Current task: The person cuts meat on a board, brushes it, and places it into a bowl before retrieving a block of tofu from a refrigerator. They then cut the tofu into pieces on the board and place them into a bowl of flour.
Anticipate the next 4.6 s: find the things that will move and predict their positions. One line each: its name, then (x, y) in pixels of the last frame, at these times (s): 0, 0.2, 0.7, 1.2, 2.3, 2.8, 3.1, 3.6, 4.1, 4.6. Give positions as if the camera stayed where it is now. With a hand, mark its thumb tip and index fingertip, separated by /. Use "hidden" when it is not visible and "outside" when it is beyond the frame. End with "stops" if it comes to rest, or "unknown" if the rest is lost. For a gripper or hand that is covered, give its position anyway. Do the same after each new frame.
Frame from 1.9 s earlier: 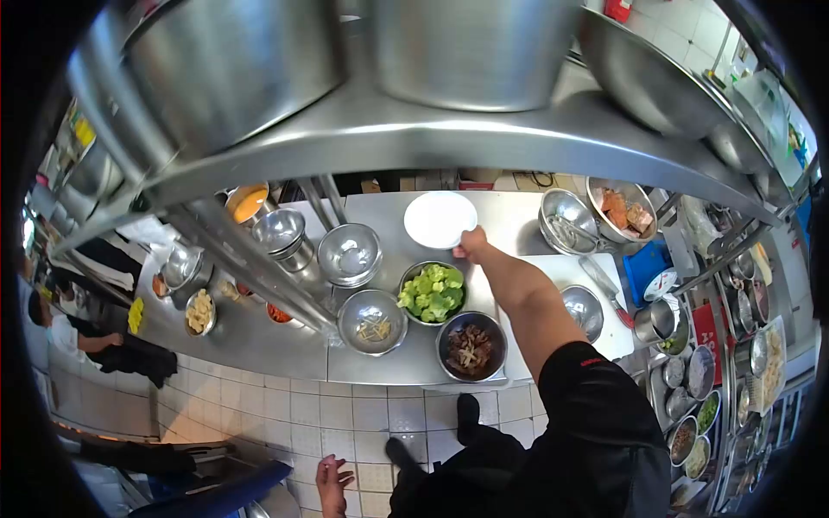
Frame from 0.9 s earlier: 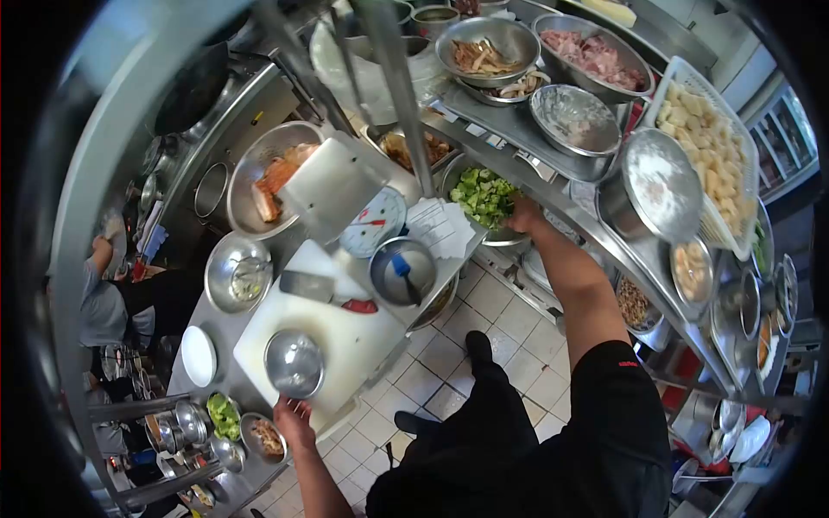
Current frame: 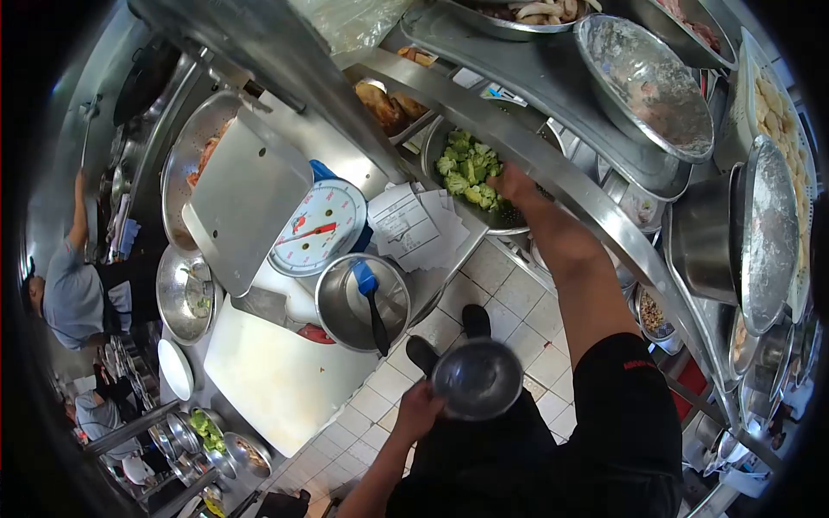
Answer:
small steel bowl: (477, 379) (493, 315) (501, 279) (488, 309) (220, 340) (205, 211) (207, 210) (203, 211) (185, 273) (216, 412)
handful of broccoli florets: (492, 188) (504, 170) (493, 281) (481, 313) (230, 332) (209, 214) (210, 213) (207, 214) (186, 283) (221, 408)
left hand: (443, 399)/(438, 395) (469, 336)/(464, 334) (479, 302)/(474, 301) (462, 330)/(460, 327) (206, 390)/(199, 361) (168, 271)/(174, 268) (166, 274)/(178, 262) (165, 270)/(183, 272) (194, 325)/(195, 341) (232, 419)/(236, 420)
right hand: (492, 171)/(504, 149) (504, 169)/(505, 157) (508, 262)/(509, 238) (504, 191)/(501, 165) (509, 211)/(508, 204) (474, 205)/(484, 182) (476, 192)/(486, 180) (509, 179)/(512, 172) (172, 269)/(159, 199) (420, 404)/(431, 408)

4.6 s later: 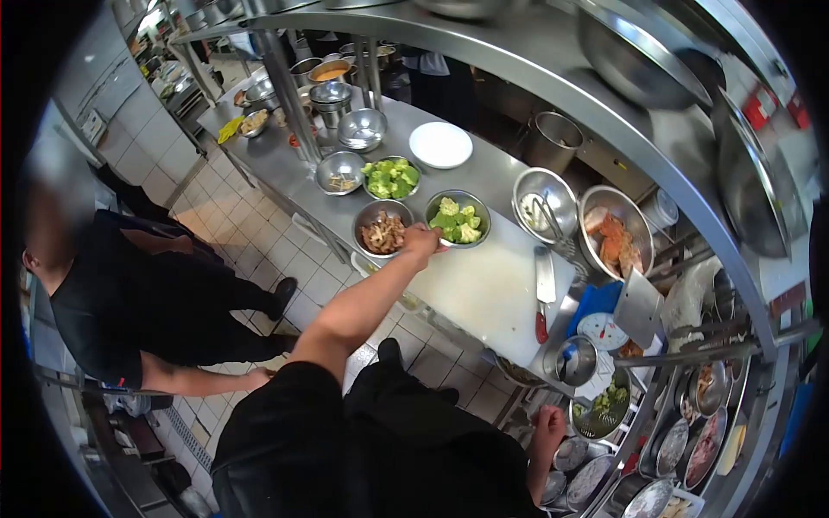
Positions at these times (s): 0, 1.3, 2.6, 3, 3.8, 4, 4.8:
left hand: (445, 231)/(441, 233) outside unknown
right hand: (549, 407)/(544, 412) (324, 421)/(329, 418) outside outside outside outside outside

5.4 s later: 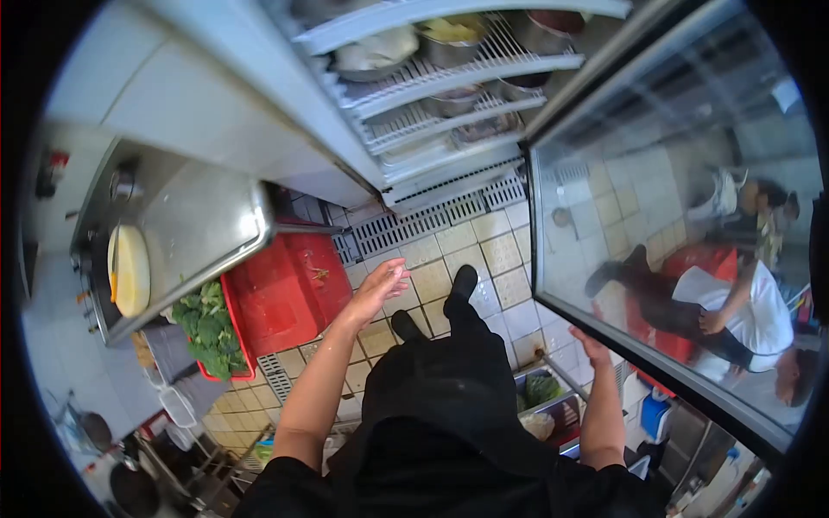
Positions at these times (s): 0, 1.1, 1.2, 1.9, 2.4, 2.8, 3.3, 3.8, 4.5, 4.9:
glass refrigerator door: (674, 214) (596, 209) (599, 206) (625, 199) (738, 128) (548, 36) hidden hidden hidden hidden
white tofu block: hidden (399, 142) (398, 142) (415, 158) hidden hidden hidden hidden (689, 424) (652, 481)
left hand: (398, 266)/(403, 257) (412, 143)/(410, 131) (409, 142)/(411, 128) (402, 152)/(415, 148) unknown
right hand: (572, 331)/(594, 303) (609, 321)/(621, 312) (605, 328)/(619, 318) (622, 322)/(629, 316) (568, 332)/(581, 302) (559, 324)/(577, 303) (655, 357)/(649, 355) (633, 434)/(629, 432) (641, 492)/(634, 493) (594, 516)/(585, 516)

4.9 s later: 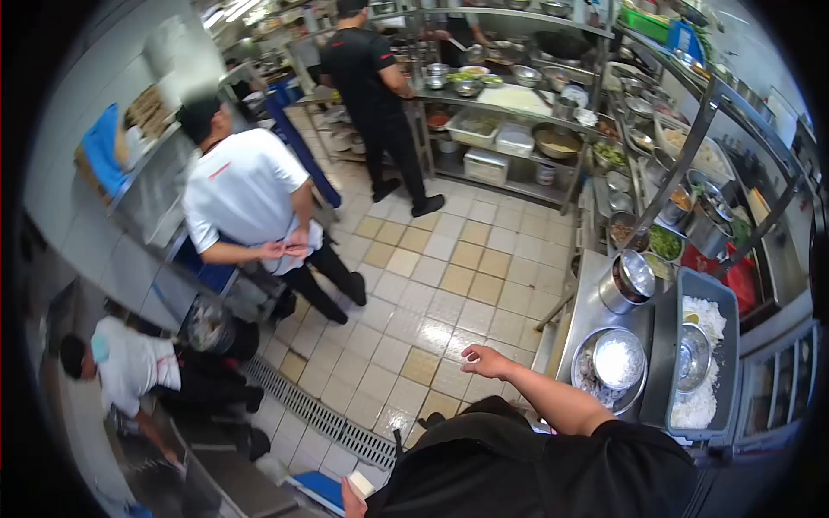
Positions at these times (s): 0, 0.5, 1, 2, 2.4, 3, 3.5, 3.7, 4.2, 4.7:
white tofu block: (360, 484) (357, 248) (420, 162) (487, 100) (498, 96) (511, 94) (531, 99) stops
cleaver with red handle: hidden (541, 94) (541, 94) (540, 90) (526, 95) (536, 98) (534, 96) (535, 92) (533, 81) (532, 80)
left hand: (343, 478)/(358, 477) (343, 233)/(361, 239) (412, 150)/(424, 157) (484, 95)/(489, 100) (496, 91)/(500, 97) (514, 89)/(512, 94) (534, 97)/(527, 98) (529, 99)/(529, 96) stops
right hand: (464, 370)/(467, 357) (525, 264)/(531, 264) (495, 157)/(501, 155) (544, 106)/(548, 103) (533, 108)/(535, 110) (539, 112)/(542, 114) (534, 108)/(538, 106) (536, 106)/(540, 105) (532, 95)/(537, 96) (530, 96)/(534, 96)

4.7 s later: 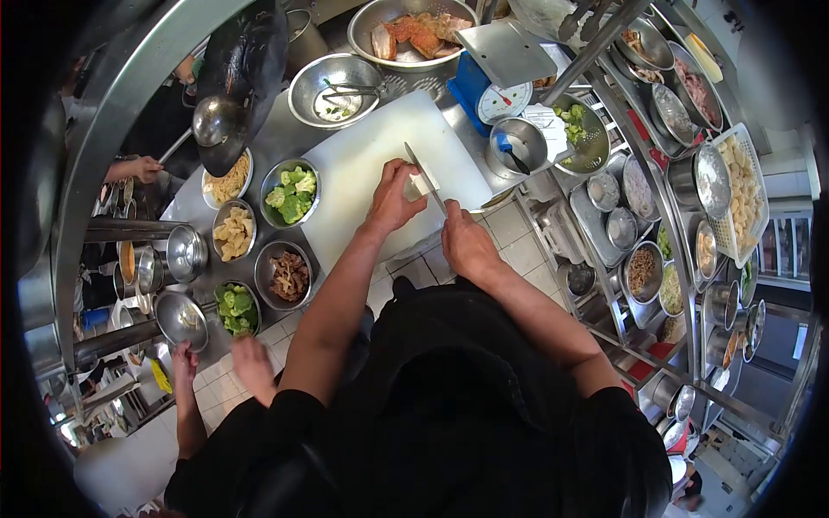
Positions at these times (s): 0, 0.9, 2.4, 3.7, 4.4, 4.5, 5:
white tofu block: (418, 185) (424, 182) (397, 193) stops
cleaver with red handle: (426, 180) (427, 182) (458, 227) (370, 225) (361, 225) (369, 221) (381, 211)
left hand: (425, 200)/(418, 172) (423, 207)/(431, 165) (395, 209)/(374, 179) (399, 229)/(383, 197) stops
right hand: (451, 225)/(454, 207) (445, 224)/(448, 214) (481, 243)/(484, 234) (436, 237)/(440, 230) (429, 247)/(430, 236) stops

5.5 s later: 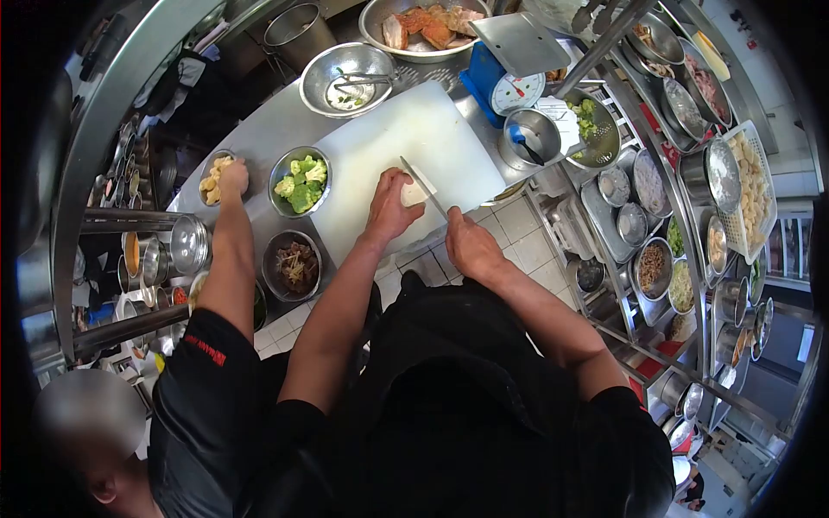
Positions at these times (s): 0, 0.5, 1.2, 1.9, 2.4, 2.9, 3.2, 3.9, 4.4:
cleaver with red handle: (425, 189) (420, 188) (427, 193) (470, 210) (432, 184) (411, 197) (414, 201) (409, 200) (425, 189)
left hand: (422, 208)/(411, 182) (420, 207)/(409, 182) (409, 190)/(423, 180) (401, 206)/(433, 181) (423, 216)/(395, 178) (414, 224)/(403, 195) (413, 221)/(403, 197) (411, 220)/(400, 198) (422, 212)/(408, 184)
right hand: (454, 233)/(459, 223) (453, 231)/(453, 221) (451, 227)/(451, 219) (486, 248)/(490, 243) (464, 218)/(466, 210) (446, 237)/(449, 229) (452, 242)/(451, 232) (441, 239)/(441, 227) (457, 231)/(461, 222)

